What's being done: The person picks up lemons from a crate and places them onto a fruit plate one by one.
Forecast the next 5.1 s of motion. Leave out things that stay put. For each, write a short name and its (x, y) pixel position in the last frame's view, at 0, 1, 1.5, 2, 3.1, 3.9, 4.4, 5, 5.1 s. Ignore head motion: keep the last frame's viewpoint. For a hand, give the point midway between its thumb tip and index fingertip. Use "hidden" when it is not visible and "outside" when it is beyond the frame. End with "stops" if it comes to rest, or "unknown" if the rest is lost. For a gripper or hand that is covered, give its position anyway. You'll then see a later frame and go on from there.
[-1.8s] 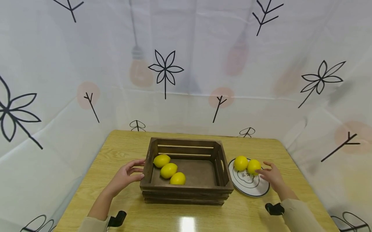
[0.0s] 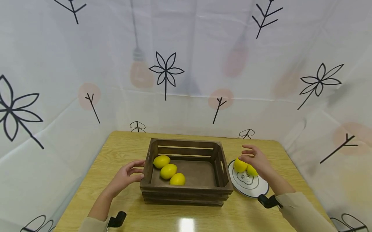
right hand: (246, 151) (232, 144) (224, 140) (218, 138) (204, 138) (190, 149) (186, 163) (184, 177) (184, 179)

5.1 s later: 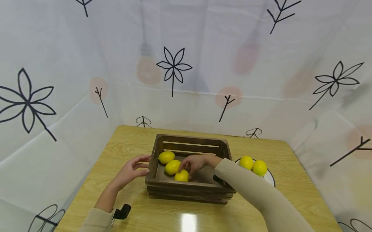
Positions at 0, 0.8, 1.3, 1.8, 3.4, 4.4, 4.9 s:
yellow lemon: (182, 176) (185, 176) (187, 170) (185, 162) (207, 141) (225, 142) (236, 146)
right hand: (189, 176) (189, 176) (191, 169) (191, 161) (214, 140) (233, 143) (244, 147)

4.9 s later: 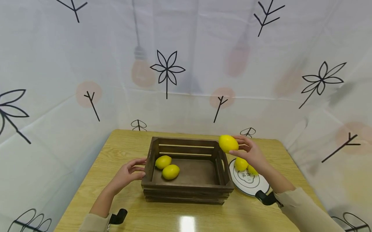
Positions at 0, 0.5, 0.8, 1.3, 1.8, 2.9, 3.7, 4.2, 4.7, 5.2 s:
yellow lemon: (228, 144) (237, 147) (241, 150) (247, 156) (252, 163) (261, 177) (263, 179) stops
right hand: (237, 145) (245, 147) (249, 150) (255, 157) (261, 163) (269, 176) (272, 178) (270, 178) (274, 176) (274, 168)

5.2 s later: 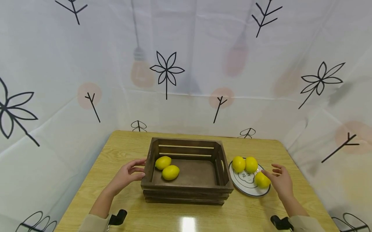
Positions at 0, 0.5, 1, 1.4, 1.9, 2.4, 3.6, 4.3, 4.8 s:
right hand: (273, 168) (269, 161) (262, 155) (256, 148) (248, 144) (241, 140) (220, 131) (205, 130) (195, 133)

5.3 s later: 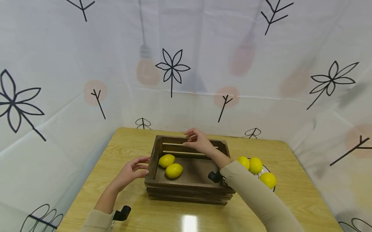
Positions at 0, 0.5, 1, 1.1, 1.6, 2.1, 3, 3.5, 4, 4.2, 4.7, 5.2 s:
yellow lemon: (174, 171) (174, 171) (174, 171) (174, 171) (173, 169) (174, 170) (171, 156) (178, 144) (189, 137) (194, 135) (210, 134) (224, 136)
right hand: (189, 140) (182, 153) (180, 164) (180, 166) (179, 169) (179, 170) (177, 156) (185, 145) (197, 136) (203, 135) (219, 135) (232, 137)

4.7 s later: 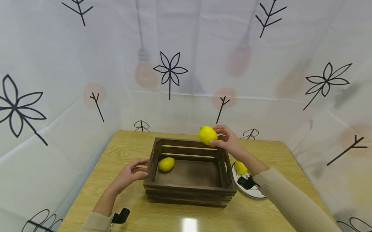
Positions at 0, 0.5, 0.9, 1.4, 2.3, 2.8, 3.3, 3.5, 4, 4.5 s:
yellow lemon: (208, 135) (221, 137) (230, 139) (239, 144) (244, 160) (243, 171) (241, 176) (241, 178) (242, 179) (245, 179)
right hand: (216, 136) (230, 138) (239, 140) (249, 145) (253, 161) (252, 171) (250, 176) (249, 178) (250, 177) (256, 172)

